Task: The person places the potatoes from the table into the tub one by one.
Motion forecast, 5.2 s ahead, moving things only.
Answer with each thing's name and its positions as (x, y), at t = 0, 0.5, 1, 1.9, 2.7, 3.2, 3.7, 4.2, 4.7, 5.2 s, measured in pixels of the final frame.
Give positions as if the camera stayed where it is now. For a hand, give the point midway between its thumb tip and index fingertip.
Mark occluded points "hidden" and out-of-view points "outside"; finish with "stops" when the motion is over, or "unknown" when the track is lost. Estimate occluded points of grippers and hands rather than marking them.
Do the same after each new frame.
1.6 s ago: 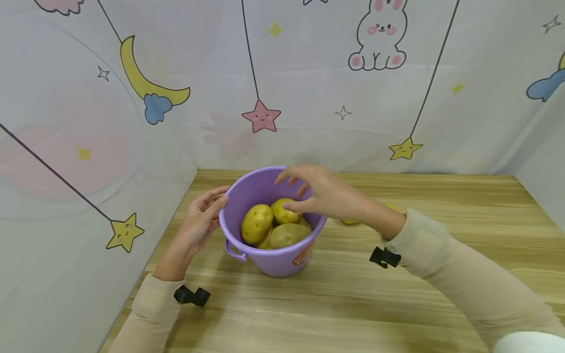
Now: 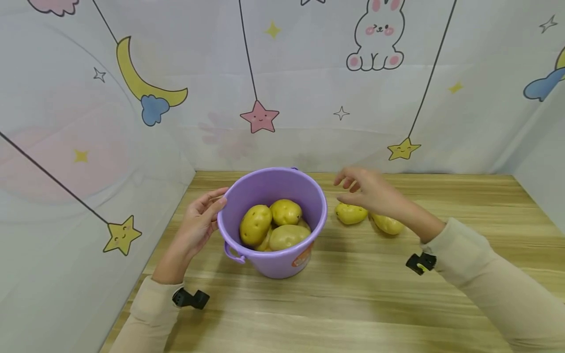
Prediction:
yellow potato with dark spots: (351, 213) (351, 213) (351, 213) (352, 209) (350, 209) (345, 214) (346, 213) (347, 208) (351, 204) (352, 197)
right hand: (331, 192) (335, 199) (336, 201) (339, 206) (338, 209) (334, 213) (334, 213) (337, 210) (340, 204) (340, 198)

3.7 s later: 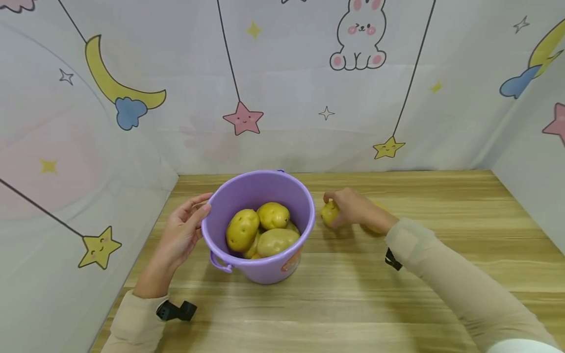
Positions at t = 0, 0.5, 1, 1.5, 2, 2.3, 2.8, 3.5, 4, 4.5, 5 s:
yellow potato with dark spots: (334, 213) (335, 207) (339, 203) (339, 197) (338, 190) (335, 183) (327, 179) (290, 190) (282, 200) (283, 220) (283, 220)
right hand: (322, 213) (324, 210) (328, 204) (328, 198) (327, 193) (324, 187) (315, 182) (280, 197) (272, 205) (283, 200) (300, 195)

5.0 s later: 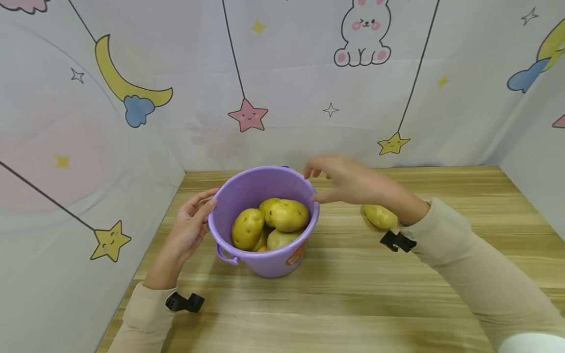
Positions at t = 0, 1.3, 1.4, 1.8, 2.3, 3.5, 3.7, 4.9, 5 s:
smooth pale yellow potato: (380, 216) (380, 216) (380, 216) (380, 216) (378, 212) (379, 209) (381, 206) (378, 195) (376, 195)
right hand: (303, 190) (355, 197) (358, 198) (364, 200) (364, 204) (364, 203) (364, 200) (356, 184) (355, 183)

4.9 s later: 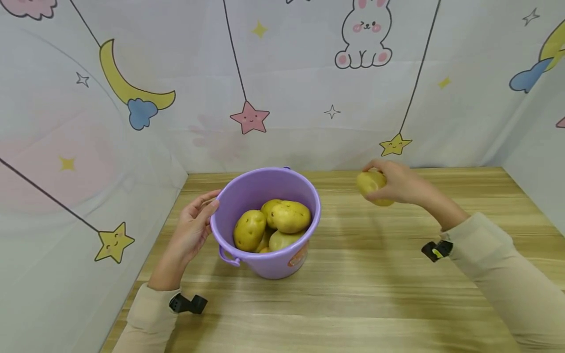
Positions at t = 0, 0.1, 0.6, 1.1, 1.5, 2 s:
smooth pale yellow potato: (375, 187) (373, 186) (365, 178) (338, 174) (306, 183) (276, 206)
right hand: (358, 184) (356, 183) (348, 176) (322, 174) (292, 186) (263, 204)

